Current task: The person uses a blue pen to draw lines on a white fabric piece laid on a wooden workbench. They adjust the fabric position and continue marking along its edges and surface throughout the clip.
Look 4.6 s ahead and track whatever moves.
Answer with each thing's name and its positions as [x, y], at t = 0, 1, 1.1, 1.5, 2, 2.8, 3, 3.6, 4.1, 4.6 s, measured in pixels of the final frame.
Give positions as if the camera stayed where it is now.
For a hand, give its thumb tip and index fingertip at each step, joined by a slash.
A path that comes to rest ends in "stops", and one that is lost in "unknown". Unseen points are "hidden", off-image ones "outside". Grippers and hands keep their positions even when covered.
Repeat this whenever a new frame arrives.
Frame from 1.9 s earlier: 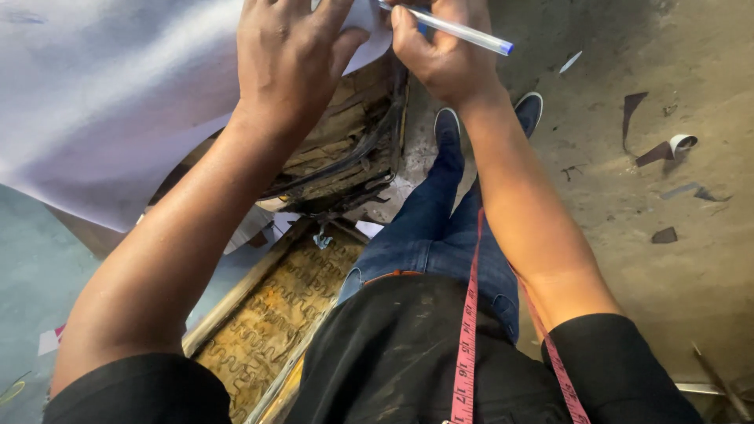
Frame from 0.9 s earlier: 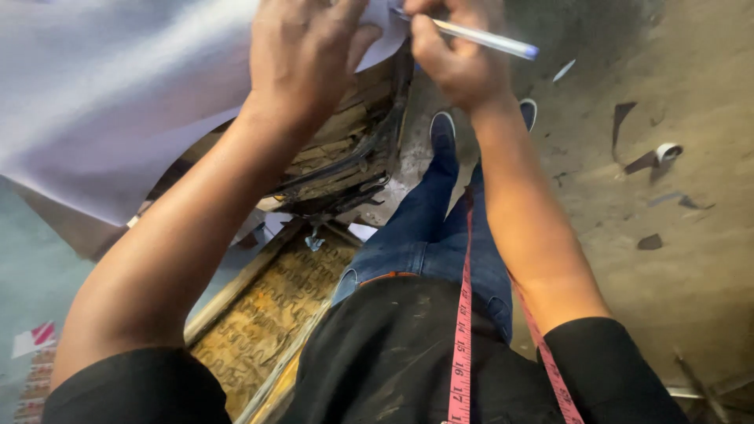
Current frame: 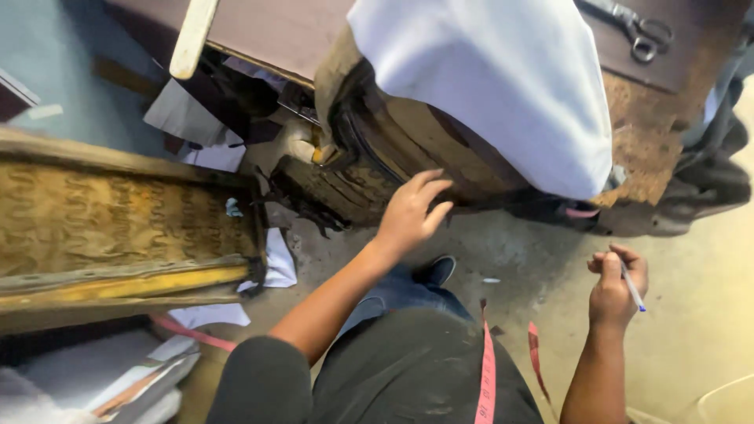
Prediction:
blue ballpoint pen: [627, 280] [479, 46] outside [593, 19] [453, 48] [463, 109] [464, 104] [500, 74] [527, 53] [497, 100]
white fabric piece: [495, 77] [458, 44] [466, 9] [511, 16] [450, 49] [481, 60] [476, 61] [464, 49] [520, 89] [507, 96]
left hand: [450, 203]/[447, 183] [421, 91]/[405, 63] [471, 87]/[451, 33] [571, 75]/[554, 36] [397, 91]/[392, 96] [435, 74]/[445, 75] [420, 85]/[427, 91] [506, 137]/[458, 98] [474, 128]/[481, 135] [464, 94]/[476, 80]
right hand: [612, 257]/[614, 249] [453, 36]/[458, 35] [531, 12]/[521, 13] [564, 22]/[565, 18] [429, 38]/[441, 28] [448, 101]/[445, 88] [445, 95]/[447, 84] unknown

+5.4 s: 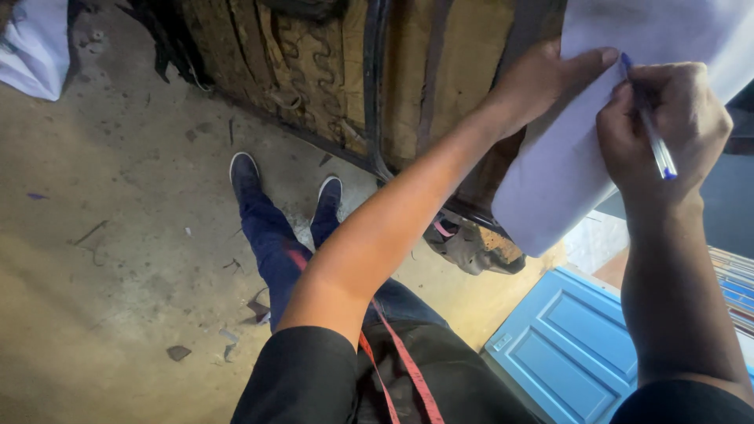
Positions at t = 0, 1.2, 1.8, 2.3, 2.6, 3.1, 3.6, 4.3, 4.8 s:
blue ballpoint pen: [648, 118] [651, 120] [654, 127] [648, 133] [649, 142] [640, 145] [629, 148] [616, 160] [651, 165]
white fabric piece: [601, 106] [602, 77] [584, 101] [581, 105] [577, 110] [584, 116] [599, 105] [591, 101] [631, 74]
left hand: [613, 53]/[608, 73] [609, 51]/[604, 72] [595, 77]/[589, 90] [592, 75]/[584, 92] [594, 75]/[584, 91] [584, 102]/[585, 96] [583, 97]/[581, 99] [572, 104]/[573, 89] [600, 227]/[593, 171]
right hand: [636, 86]/[646, 79] [636, 90]/[645, 90] [633, 104]/[641, 93] [628, 110]/[634, 103] [629, 120]/[623, 115] [622, 121]/[627, 110] [619, 119]/[620, 121] [601, 136]/[606, 130] [627, 137]/[636, 131]

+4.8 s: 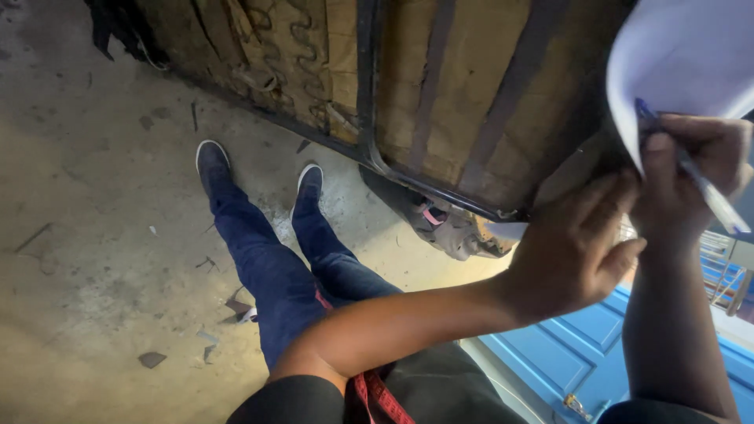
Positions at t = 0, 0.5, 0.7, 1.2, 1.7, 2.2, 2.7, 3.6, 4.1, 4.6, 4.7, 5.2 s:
blue ballpoint pen: [693, 168] [689, 170] [666, 173] [642, 165] [641, 164] [640, 167] [636, 189] [622, 185] [617, 187] [616, 205] [617, 205] [663, 197]
white fabric piece: [683, 65] [642, 85] [627, 100] [628, 101] [623, 100] [622, 103] [616, 110] [610, 114] [603, 120] [598, 131] [603, 132] [650, 127]
left hand: [643, 243]/[638, 179] [606, 180]/[590, 160] [601, 126]/[582, 121] [601, 119]/[583, 122] [596, 118]/[555, 106] [597, 117]/[584, 124] [590, 145]/[580, 143] [586, 143]/[580, 141] [587, 142]/[579, 141] [559, 155]/[538, 136] [547, 176]/[530, 156] [618, 270]/[612, 211]
right hand: [665, 136]/[675, 129] [666, 134]/[675, 129] [645, 131]/[653, 128] [632, 134]/[638, 132] [628, 137]/[634, 132] [623, 144]/[626, 140] [617, 156]/[623, 149] [607, 159]/[613, 156] [603, 164]/[613, 161] [603, 178]/[606, 167] [607, 179]/[607, 165] [634, 166]/[641, 154]

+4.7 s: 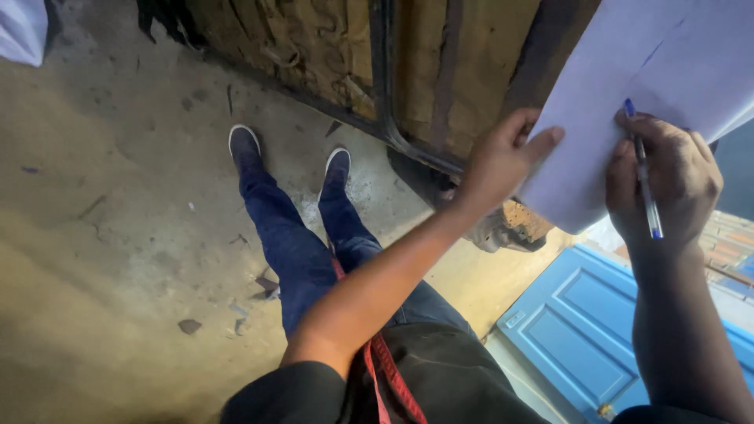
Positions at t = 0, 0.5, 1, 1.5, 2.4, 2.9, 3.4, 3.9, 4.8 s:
blue ballpoint pen: [643, 170] [704, 165] [677, 162] [649, 164] [661, 157] [660, 158] [647, 164] [624, 176] [615, 207]
white fabric piece: [630, 85] [689, 76] [606, 130] [602, 127] [600, 128] [596, 123] [588, 127] [599, 129] [623, 130]
left hand: [561, 136]/[548, 120] [639, 245]/[637, 177] [583, 145]/[574, 101] [581, 133]/[582, 114] [584, 130]/[588, 111] [582, 130]/[585, 110] [581, 128]/[584, 107] [579, 128]/[581, 117] [581, 132]/[578, 119]
right hand: [633, 139]/[633, 124] [669, 128]/[679, 113] [653, 128]/[659, 117] [634, 136]/[638, 124] [637, 131]/[636, 117] [633, 135]/[633, 125] [623, 144]/[622, 136] [607, 156]/[609, 150] [603, 185]/[609, 179]

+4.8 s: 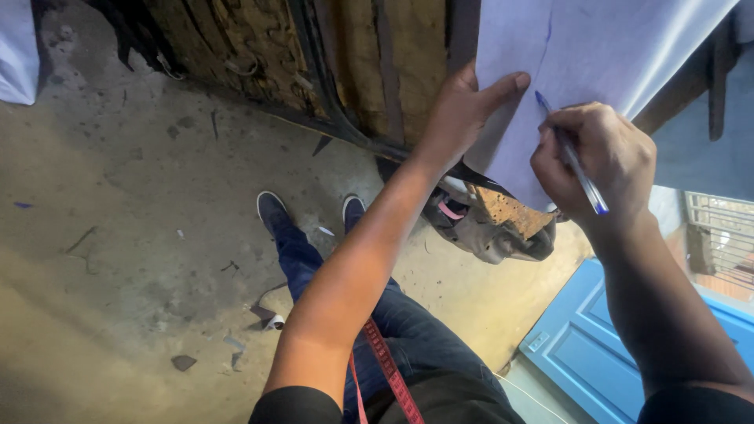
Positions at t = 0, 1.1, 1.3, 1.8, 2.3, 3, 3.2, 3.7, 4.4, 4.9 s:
blue ballpoint pen: [571, 154] [565, 142] [562, 144] [559, 148] [555, 152] [560, 171] [556, 183] [573, 184] [565, 172] [563, 178]
white fabric piece: [571, 71] [560, 67] [561, 69] [559, 74] [557, 77] [553, 87] [551, 87] [556, 83] [521, 108] [541, 102]
left hand: [523, 78]/[523, 69] [517, 105]/[519, 99] [516, 104]/[515, 102] [516, 104]/[517, 100] [514, 102]/[516, 100] [513, 104]/[518, 101] [513, 102]/[521, 105] [549, 244]/[530, 188] [466, 186]/[463, 152] [510, 159]/[506, 131]
right hand: [554, 131]/[557, 121] [553, 120]/[554, 121] [549, 123]/[549, 125] [546, 128]/[545, 128] [537, 133]/[542, 131] [542, 152]/[543, 148] [539, 164]/[540, 160] [549, 169]/[558, 145] [546, 158]/[556, 145] [542, 161]/[552, 150]

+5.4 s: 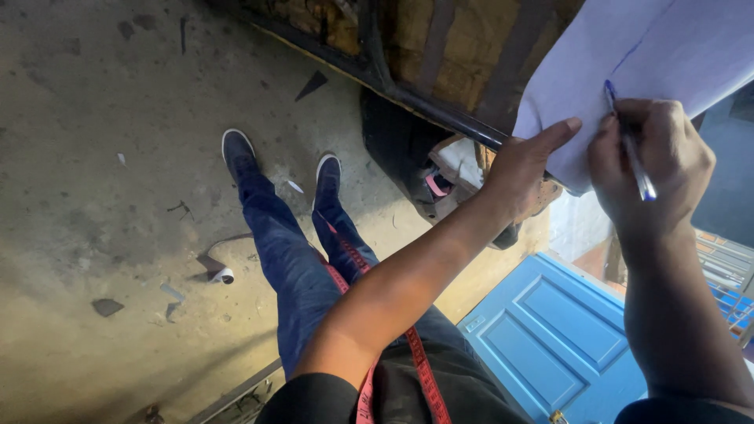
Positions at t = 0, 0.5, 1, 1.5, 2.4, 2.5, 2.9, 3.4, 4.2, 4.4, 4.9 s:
blue ballpoint pen: [629, 141] [633, 148] [624, 152] [626, 150] [620, 168] [620, 168] [615, 177] [630, 184] [662, 182] [705, 182] [671, 177]
white fabric piece: [624, 66] [619, 69] [621, 70] [623, 64] [615, 76] [617, 76] [615, 77] [610, 79] [657, 88] [691, 84] [618, 107]
left hand: [578, 123]/[577, 127] [574, 124]/[575, 129] [575, 124]/[573, 130] [574, 125]/[573, 134] [572, 127]/[572, 128] [573, 127]/[570, 131] [570, 126]/[567, 124] [568, 123]/[567, 132] [601, 226]/[592, 197] [667, 266]/[661, 197] [571, 217]/[559, 168]
right hand: [613, 122]/[626, 113] [617, 127]/[628, 123] [609, 131]/[617, 126] [609, 132]/[616, 126] [602, 148]/[612, 147] [601, 150]/[610, 143] [598, 155]/[606, 154] [607, 164]/[608, 159] [638, 167]/[641, 149] [662, 143]/[669, 140] [645, 167]/[655, 151]

